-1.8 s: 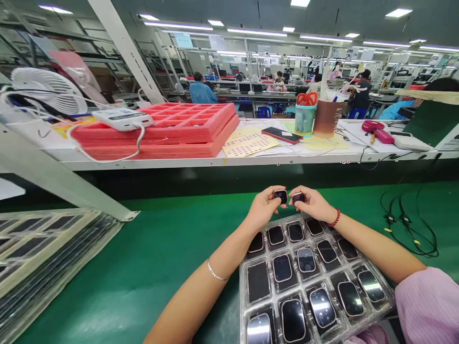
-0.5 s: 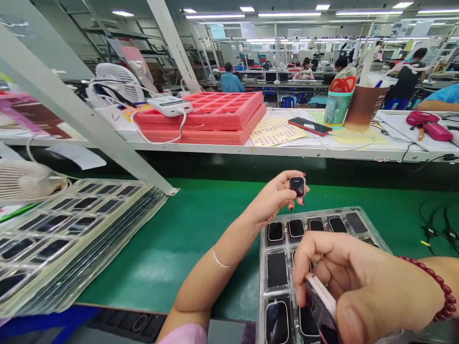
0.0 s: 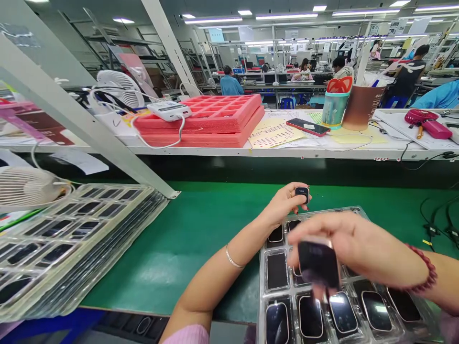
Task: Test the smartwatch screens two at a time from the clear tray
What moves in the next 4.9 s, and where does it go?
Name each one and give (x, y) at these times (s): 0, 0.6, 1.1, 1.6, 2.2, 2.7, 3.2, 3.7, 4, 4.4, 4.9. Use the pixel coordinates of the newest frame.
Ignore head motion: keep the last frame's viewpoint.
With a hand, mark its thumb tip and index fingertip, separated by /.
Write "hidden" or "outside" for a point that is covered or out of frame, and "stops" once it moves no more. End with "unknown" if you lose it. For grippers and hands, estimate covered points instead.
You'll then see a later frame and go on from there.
smartwatch with black screen: (302, 195) (290, 190) (286, 190) (281, 190) (295, 192) (291, 185) (294, 189) (294, 188) stops
smartwatch with black screen: (318, 263) (317, 196) (314, 191) (310, 186) (318, 189) (313, 186) stops
left hand: (308, 199)/(308, 189) (295, 190)/(299, 182) unknown
right hand: (333, 241)/(290, 242) (313, 195)/(304, 189) unknown

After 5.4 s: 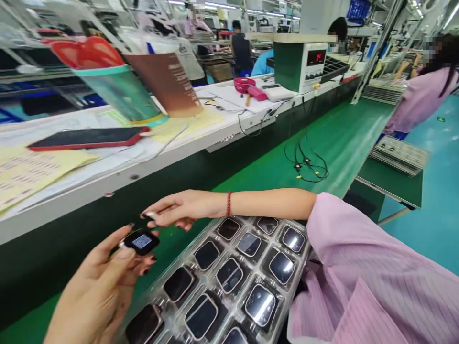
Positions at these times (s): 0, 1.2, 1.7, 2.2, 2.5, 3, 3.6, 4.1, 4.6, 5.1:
smartwatch with black screen: (140, 242) (144, 238) (140, 241) (136, 336) outside outside stops
smartwatch with black screen: (148, 216) (163, 224) (174, 227) (223, 209) (231, 230) hidden hidden hidden hidden hidden
smartwatch with black screen: (201, 316) (201, 316) (201, 316) (201, 316) (201, 316) (177, 288) (159, 247) (161, 239) (162, 236) (160, 246)
smartwatch with black screen: (229, 275) (229, 275) (229, 275) (229, 275) (229, 275) (201, 262) (188, 218) (180, 217) (189, 218) (190, 221)
left hand: (151, 232)/(140, 221) (137, 241)/(146, 227) (149, 252)/(142, 226) (134, 326)/(142, 323) (171, 337)/(174, 332) (181, 290)/(175, 283) (164, 244)/(167, 231) (144, 244)/(154, 218) (163, 251)/(161, 222) (153, 243)/(165, 232)
right hand: (160, 217)/(148, 214) (164, 229)/(156, 222) (183, 234)/(160, 231) (214, 212)/(218, 212) (235, 225)/(239, 222) (203, 270)/(196, 260) (174, 228)/(174, 222) (181, 219)/(169, 213) (189, 227)/(172, 216) (183, 226)/(175, 226)

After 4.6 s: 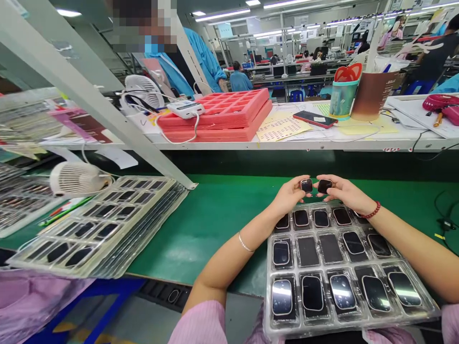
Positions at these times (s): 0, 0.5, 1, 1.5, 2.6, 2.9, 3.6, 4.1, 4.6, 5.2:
right hand: (324, 192)/(316, 178) (325, 189)/(318, 185) (323, 195)/(319, 187) (322, 196)/(318, 189) (324, 197)/(315, 185) (324, 198)/(317, 189) (323, 195)/(317, 184) (324, 197)/(317, 185) (322, 195)/(315, 190) (322, 196)/(316, 190)

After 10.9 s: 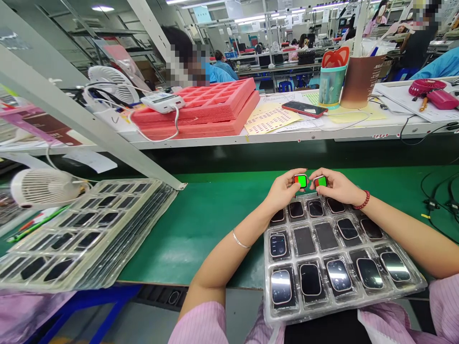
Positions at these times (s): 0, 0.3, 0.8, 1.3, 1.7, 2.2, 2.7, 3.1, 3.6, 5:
smartwatch with black screen: (301, 181) (301, 182) (300, 181) (299, 180) (297, 180) (297, 180) (297, 169) (292, 168) (300, 179) (298, 182)
smartwatch with black screen: (321, 182) (322, 182) (320, 180) (319, 179) (318, 180) (316, 180) (320, 169) (327, 166) (320, 178) (320, 182)
left hand: (303, 186)/(307, 171) (304, 182)/(307, 173) (304, 187)/(308, 175) (302, 186)/(306, 173) (303, 185)/(304, 176) (301, 188)/(304, 175) (297, 172)/(301, 167) (288, 163)/(302, 170) (305, 187)/(306, 170) (303, 182)/(305, 176)
right hand: (317, 189)/(310, 182) (315, 187)/(312, 183) (319, 188)/(312, 177) (318, 187)/(312, 176) (319, 188)/(310, 178) (320, 191)/(308, 177) (323, 170)/(313, 168) (331, 157)/(315, 171) (316, 188)/(312, 175) (317, 185)/(311, 180)

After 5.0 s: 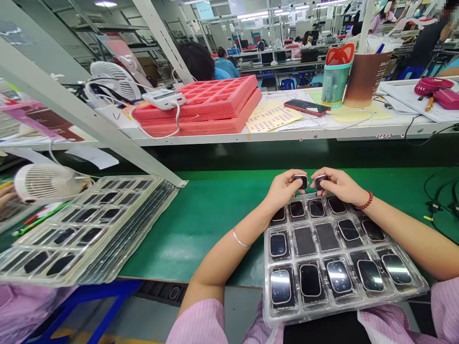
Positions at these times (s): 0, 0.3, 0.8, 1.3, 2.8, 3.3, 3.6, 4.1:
smartwatch with black screen: (300, 182) (300, 182) (300, 178) (306, 231) (296, 180) (263, 234) (283, 205) (298, 184)
left hand: (305, 182)/(306, 176) (306, 183)/(307, 177) (303, 186)/(306, 172) (294, 257)/(314, 216) (300, 189)/(303, 173) (272, 226)/(290, 183) unknown

